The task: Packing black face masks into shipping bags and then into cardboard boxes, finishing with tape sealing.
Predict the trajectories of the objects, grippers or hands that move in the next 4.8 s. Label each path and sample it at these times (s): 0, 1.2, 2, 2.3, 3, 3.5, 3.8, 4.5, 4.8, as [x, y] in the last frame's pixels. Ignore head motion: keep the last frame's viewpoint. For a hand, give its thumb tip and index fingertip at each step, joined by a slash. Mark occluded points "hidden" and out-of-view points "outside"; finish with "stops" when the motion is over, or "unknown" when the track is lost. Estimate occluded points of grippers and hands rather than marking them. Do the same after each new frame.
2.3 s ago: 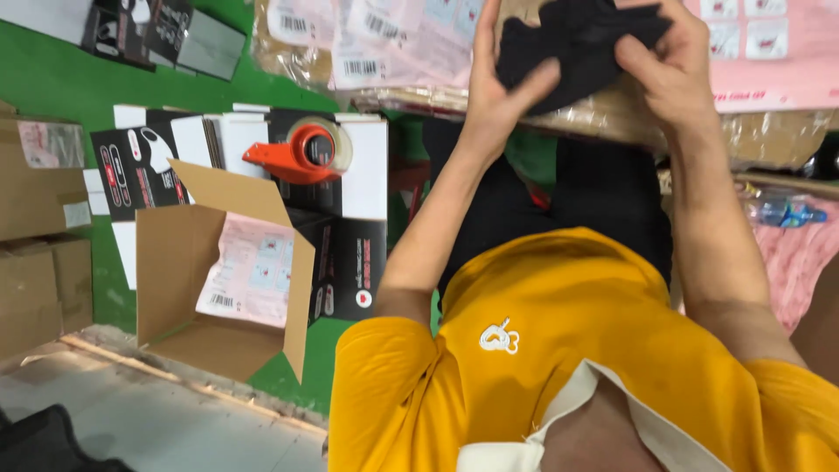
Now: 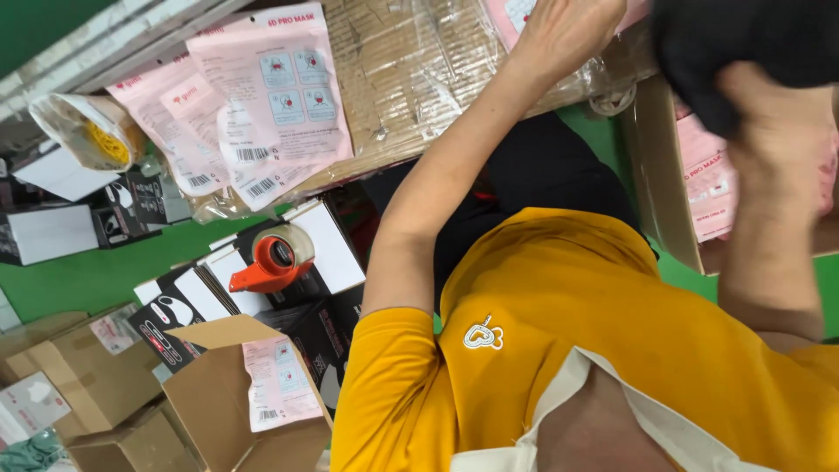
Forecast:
stack of black face masks: [741, 52] outside hidden hidden hidden hidden hidden hidden hidden
stack of black face masks: hidden hidden hidden hidden [394, 15] [430, 82] [441, 86] [466, 47] [451, 75]
pink mask bag: [551, 13] [567, 64] [363, 125] [322, 128] [295, 132] stops
left hand: [596, 7]/[595, 10] [544, 113]/[525, 58] [280, 99]/[305, 109] [241, 88]/[234, 98] [424, 61]/outside [451, 124]/[371, 64] [454, 115]/[387, 66] [352, 135]/[359, 87] [360, 120]/[407, 68]
right hand: [727, 71]/[745, 22] [662, 42]/[641, 46] [462, 70]/outside unknown

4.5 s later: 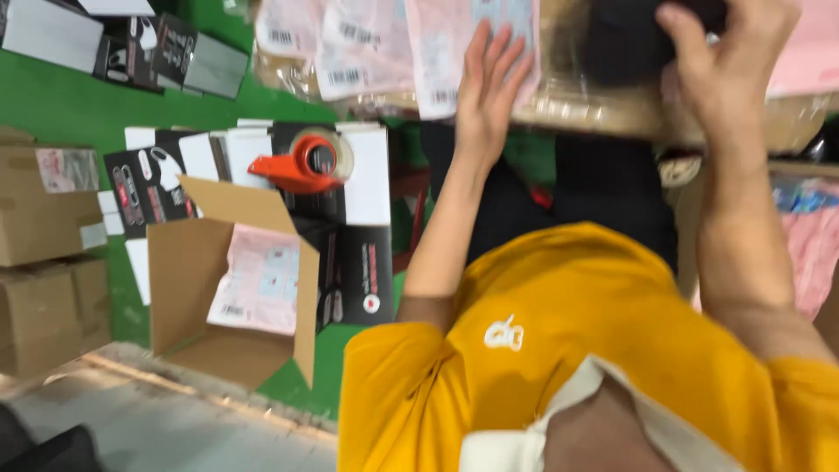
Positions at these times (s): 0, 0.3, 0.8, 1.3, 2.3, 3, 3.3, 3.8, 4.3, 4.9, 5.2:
stack of black face masks: [642, 39] [595, 62] [572, 78] [603, 63] [590, 93] outside outside outside [808, 33] hidden hidden
pink mask bag: [802, 46] [802, 46] [802, 46] [802, 46] [802, 46] [802, 46] [766, 4] [785, 52] [723, 111] [556, 204] [583, 171]
left hand: [480, 75]/[493, 31] [469, 66]/[546, 35] [502, 53]/[552, 37] [517, 53]/[570, 33] [555, 105]/[603, 69] [755, 66]/[759, 39] [731, 55]/[730, 52] outside [743, 69]/outside [660, 62]/[664, 11] [682, 56]/[670, 36]
right hand: [678, 26]/[694, 5] [649, 24]/[660, 2] [648, 36]/[661, 34] [649, 16]/outside [586, 66]/outside outside outside outside [787, 60]/[794, 11] [688, 97]/[682, 43] [718, 44]/[730, 45]

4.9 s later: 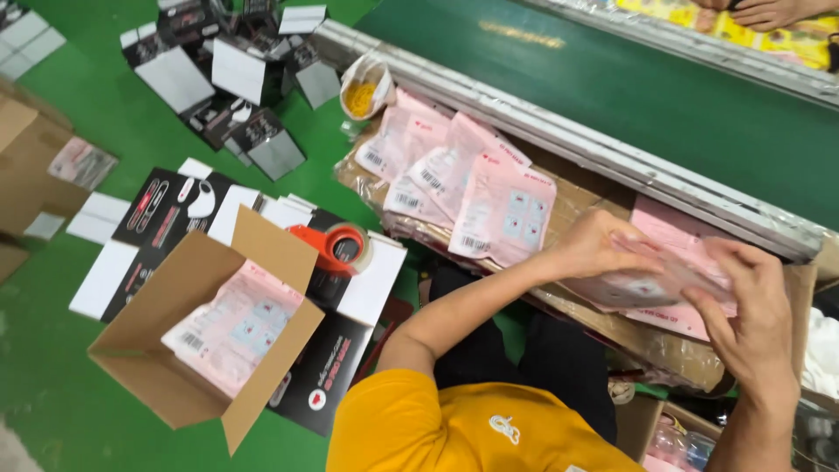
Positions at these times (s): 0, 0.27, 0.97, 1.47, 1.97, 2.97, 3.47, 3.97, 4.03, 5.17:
pink mask bag: [503, 210] [503, 210] [503, 210] [503, 210] [587, 195] [447, 242] [301, 314] hidden hidden hidden
pink mask bag: [649, 275] [653, 290] [597, 255] [537, 229] [606, 198] [444, 245] [294, 321] [234, 357] [240, 357] [244, 353]
pink mask bag: [456, 164] [456, 164] [456, 164] [456, 164] [499, 185] [438, 231] [291, 308] hidden hidden hidden
pink mask bag: [417, 177] [417, 177] [417, 177] [417, 177] [417, 177] hidden hidden hidden hidden [453, 187]
pink mask bag: [391, 138] [391, 138] [391, 138] [391, 138] [391, 138] hidden hidden hidden hidden [435, 196]
left hand: [657, 275]/[661, 251] [669, 277]/[661, 266] [615, 239]/[618, 243] [528, 228]/[484, 195] [494, 160]/[471, 147] [456, 278]/[399, 227] [273, 321]/[260, 309] outside outside [430, 179]/[437, 174]
right hand: [674, 297]/[676, 264] [685, 284]/[692, 288] [632, 272]/[670, 239] [545, 246]/[573, 218] [603, 221]/[617, 196] [476, 253]/[476, 203] [333, 292]/[316, 222] [212, 329]/[147, 315] [229, 339]/[177, 330] [453, 214]/[454, 174]

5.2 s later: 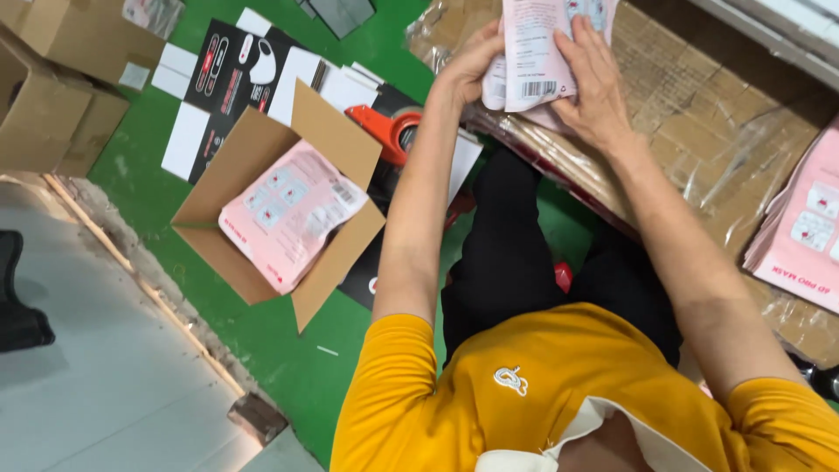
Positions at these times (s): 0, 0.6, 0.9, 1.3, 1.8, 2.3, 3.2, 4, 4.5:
pink mask bag: [551, 50] [617, 101] [580, 100] [457, 182] [320, 273] [324, 265] [311, 240] hidden hidden
pink mask bag: [524, 63] [618, 86] [588, 82] [478, 167] [359, 259] hidden hidden hidden hidden
black and white printed cardboard box: [278, 207] [278, 207] [278, 207] [278, 207] [278, 207] [376, 259] [352, 234] [328, 257] [305, 215]
left hand: [521, 35]/[531, 26] [563, 135]/[553, 64] [554, 145]/[484, 86] [353, 326]/[308, 341] [254, 381]/[210, 367] [318, 299]/[275, 264] [341, 261]/[312, 227] [326, 289]/[243, 270] [352, 302]/[304, 229]
right hand: [544, 92]/[560, 30] [614, 136]/[663, 51] [588, 121]/[611, 86] unknown

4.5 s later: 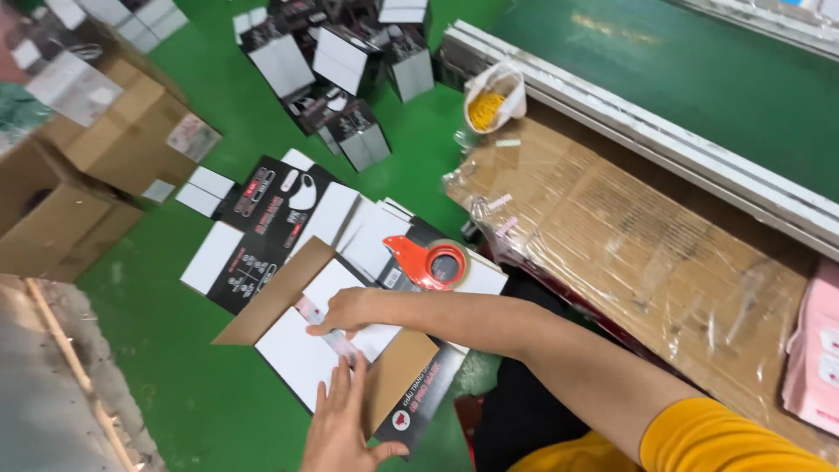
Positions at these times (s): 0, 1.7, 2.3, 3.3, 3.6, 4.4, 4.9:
black and white printed cardboard box: [328, 338] [384, 373] [396, 364] [390, 386] [399, 384] [385, 369] [379, 362]
orange tape dispenser: [429, 262] [429, 262] [509, 286] [410, 345] [416, 339] [408, 347] [390, 335]
left hand: [387, 438]/[350, 348] [323, 371]/[299, 369] [339, 345]/[325, 346] [352, 312]/[346, 314] [346, 333]/[345, 336] unknown
right hand: [317, 338]/[333, 328] [396, 326]/[400, 310] [508, 288]/[504, 273] [449, 355]/[439, 337] [447, 355]/[438, 339] [421, 350]/[424, 341] [411, 350]/[411, 342]

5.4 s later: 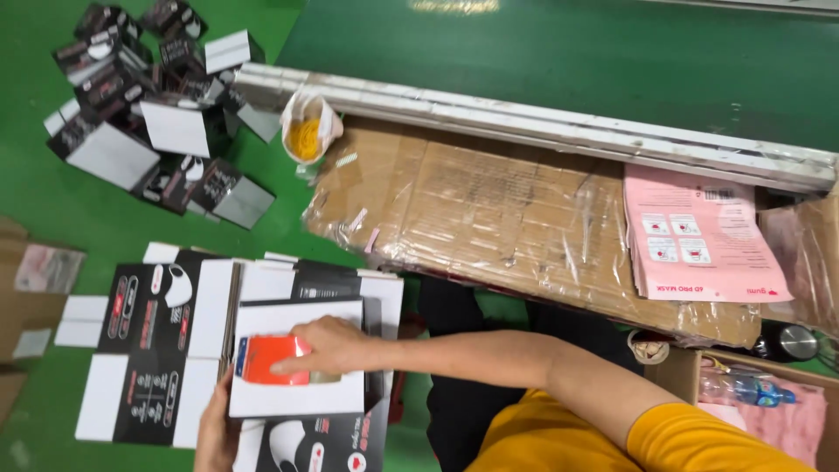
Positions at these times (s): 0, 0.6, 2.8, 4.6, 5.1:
black and white printed cardboard box: [299, 374] [290, 354] hidden hidden hidden
orange tape dispenser: [278, 359] [272, 345] [403, 389] [455, 349] [410, 294]
left hand: [228, 382]/[240, 370] [230, 379]/[216, 375] unknown
right hand: [279, 373]/[301, 349] [271, 365]/[292, 340] [415, 401]/[416, 377] [483, 369]/[474, 342] [437, 329]/[432, 292]

